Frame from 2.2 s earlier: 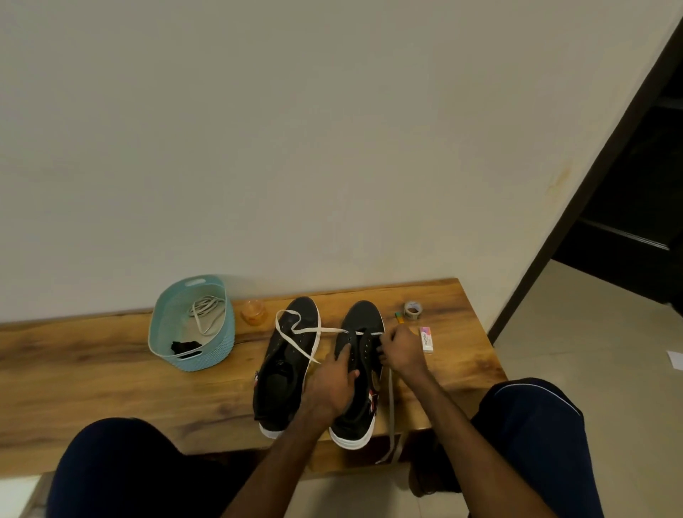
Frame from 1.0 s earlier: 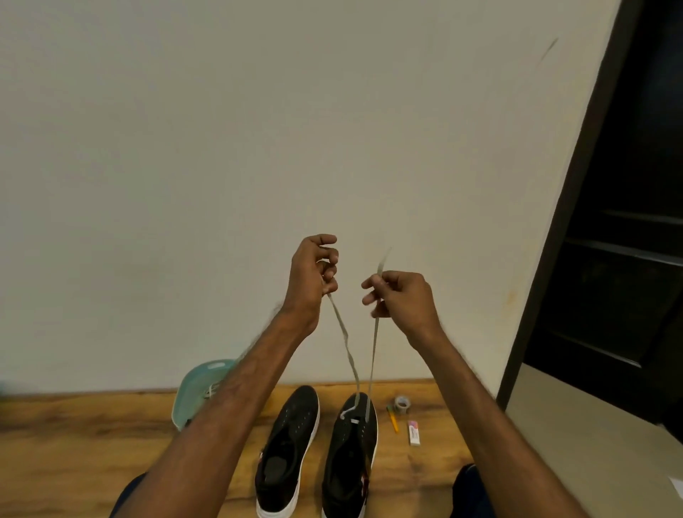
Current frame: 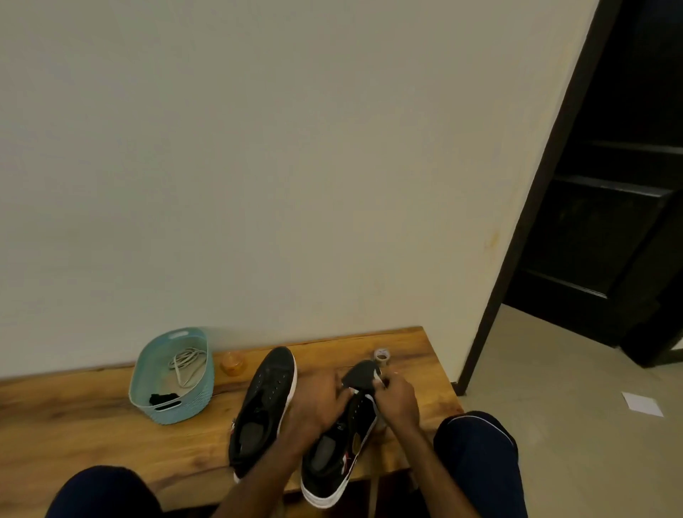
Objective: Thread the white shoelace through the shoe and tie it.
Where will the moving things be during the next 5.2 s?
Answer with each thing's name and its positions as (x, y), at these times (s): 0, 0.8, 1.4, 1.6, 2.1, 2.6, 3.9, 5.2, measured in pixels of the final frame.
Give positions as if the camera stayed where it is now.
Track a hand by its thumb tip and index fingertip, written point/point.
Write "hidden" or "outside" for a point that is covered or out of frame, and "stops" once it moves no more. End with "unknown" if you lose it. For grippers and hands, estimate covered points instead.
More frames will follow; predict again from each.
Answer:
white shoelace: (371, 389) (338, 384) (284, 408) (287, 406) (284, 336) (279, 367) (313, 399) (302, 303)
black sneaker with white sole: (341, 436) (323, 428) (320, 423) stops
left hand: (350, 387)/(338, 382) (325, 382)/(316, 387) (242, 289)/(257, 285) (262, 310)/(281, 313) (267, 211)/(266, 206) (235, 223)/(248, 225) (286, 352)/(290, 368) (274, 173)/(274, 172)
right hand: (373, 376)/(370, 384) (353, 370)/(354, 380) (293, 327)/(291, 330) (297, 319)/(293, 320) (302, 216)/(300, 202) (315, 232)/(304, 214) (330, 367)/(333, 358) (289, 176)/(288, 174)

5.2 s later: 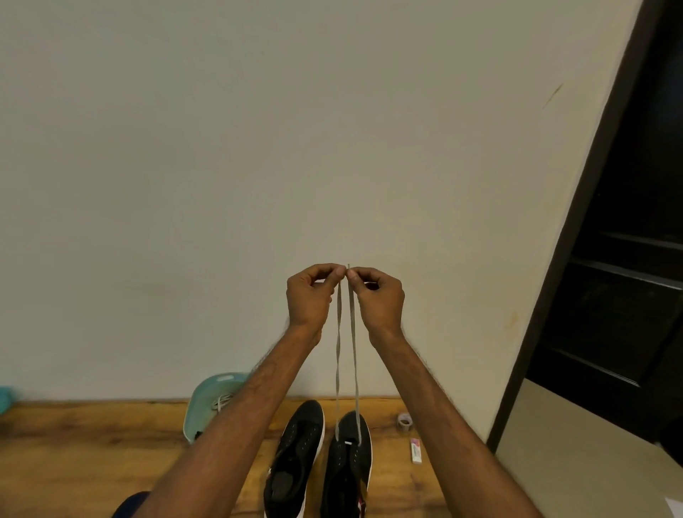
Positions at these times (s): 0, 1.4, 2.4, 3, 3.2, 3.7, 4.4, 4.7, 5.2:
white shoelace: (352, 368) (335, 435) (339, 455) (347, 428) (338, 409) (357, 362) (360, 452) (357, 460) (351, 441)
left hand: (340, 268)/(340, 267) (310, 316)/(317, 318) (329, 431)/(326, 436) (320, 347)/(326, 361) (321, 297)/(334, 301) (341, 266)/(343, 263) (332, 373)/(335, 375) (339, 446)/(342, 446) (339, 451)/(342, 452)
right hand: (351, 271)/(350, 269) (372, 320)/(368, 322) (365, 432)/(362, 437) (367, 351)/(363, 352) (353, 298)/(351, 299) (353, 275)/(353, 274) (374, 408)/(370, 412) (356, 436)/(362, 445) (363, 443)/(364, 447)

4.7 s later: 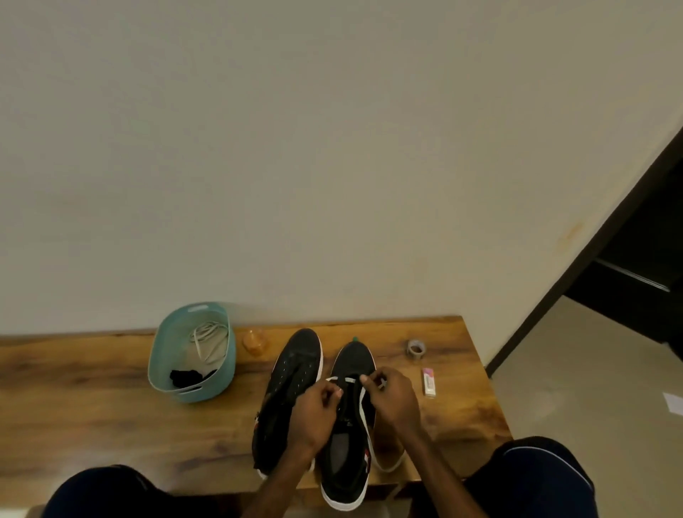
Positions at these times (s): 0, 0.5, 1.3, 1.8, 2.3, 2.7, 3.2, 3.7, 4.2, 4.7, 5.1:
white shoelace: (362, 404) (354, 381) (366, 381) (366, 382) (377, 378) (360, 374) stops
black sneaker with white sole: (348, 424) (348, 424) (348, 424) (348, 424) (348, 424) (362, 416) stops
left hand: (340, 391)/(344, 392) (341, 395)/(344, 396) (333, 385)/(336, 384) (334, 375)/(337, 373) (332, 376)/(333, 376) (360, 383)/(341, 379) (362, 386)/(342, 380) (356, 385)/(340, 383) (344, 387)/(342, 381) stops
right hand: (361, 375)/(368, 384) (368, 380)/(370, 384) (375, 377)/(374, 381) (367, 380)/(373, 382) (391, 361)/(381, 358) (364, 376)/(362, 376) (364, 378)/(364, 375) (357, 381)/(354, 382) stops

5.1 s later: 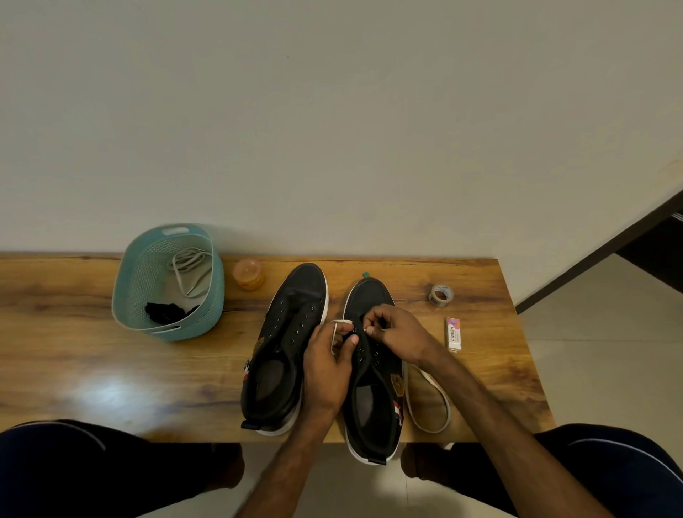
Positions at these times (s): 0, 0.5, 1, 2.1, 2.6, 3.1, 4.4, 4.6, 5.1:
white shoelace: (368, 326) (357, 332) (355, 332) (365, 330) (343, 355) (343, 354) (342, 347) (336, 346) (363, 308)
left hand: (355, 336)/(353, 324) (359, 337)/(355, 326) (345, 335)/(347, 333) (364, 336)/(353, 325) (320, 368)/(318, 361) (321, 361)/(321, 356) (311, 321)/(311, 371) (330, 347)/(321, 385) (352, 376)/(348, 384)
right hand: (369, 330)/(366, 332) (365, 323)/(362, 334) (361, 334)/(364, 334) (366, 331)/(376, 323) (364, 349)/(377, 350) (363, 352)/(376, 347) (355, 313)/(360, 306) (351, 326)/(349, 313) (390, 236)/(383, 262)

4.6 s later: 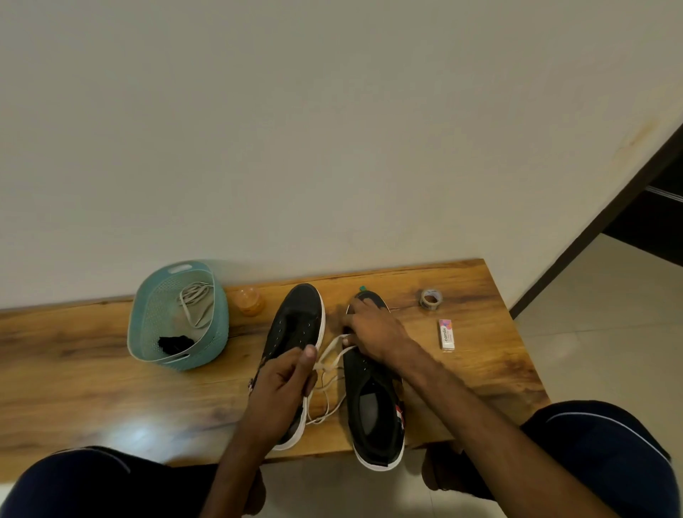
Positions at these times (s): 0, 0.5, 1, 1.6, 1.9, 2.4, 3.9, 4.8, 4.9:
white shoelace: (329, 356) (348, 317) (336, 348) (346, 343) (346, 354) (340, 365) (375, 339) (375, 336) (386, 339)
left hand: (316, 354)/(313, 390) (347, 382)/(344, 390) (321, 267)/(338, 285) (327, 358)/(335, 370) (322, 306)/(340, 309) (333, 289)/(347, 300) (379, 342)/(379, 340) (383, 354)/(353, 337) (378, 359)/(342, 340)
right hand: (345, 337)/(343, 325) (364, 248)/(358, 273) (329, 306)/(326, 331) (373, 262)/(355, 270) (352, 286)/(339, 303) (330, 323)/(325, 333) (421, 363)/(392, 341) (407, 318)/(403, 320) (438, 290)/(428, 294)

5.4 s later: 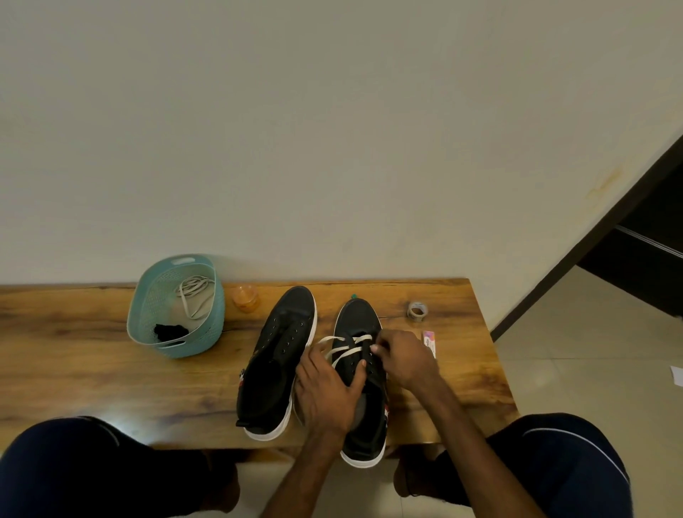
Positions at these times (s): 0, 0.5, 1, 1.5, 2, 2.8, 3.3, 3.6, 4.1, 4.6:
white shoelace: (356, 345) (361, 345) (380, 355) (381, 353) (372, 343) (357, 345) (351, 347) (347, 354) (349, 354) (331, 361)
left hand: (363, 362)/(322, 347) (363, 361)/(326, 352) (361, 357)/(340, 355) (366, 363)/(350, 348) (354, 364)/(347, 354) (335, 355)/(341, 352) (345, 355)/(344, 353) (335, 349)/(335, 349) (342, 359)/(336, 362) (318, 323)/(314, 335)
right hand: (376, 345)/(380, 353) (385, 339)/(397, 343) (401, 372)/(404, 372) (423, 350)/(419, 340) (387, 345)/(385, 346) (355, 349)/(354, 351) (358, 349)/(352, 356) (349, 360)/(352, 352) (352, 364)/(366, 336) (352, 365)/(365, 335)

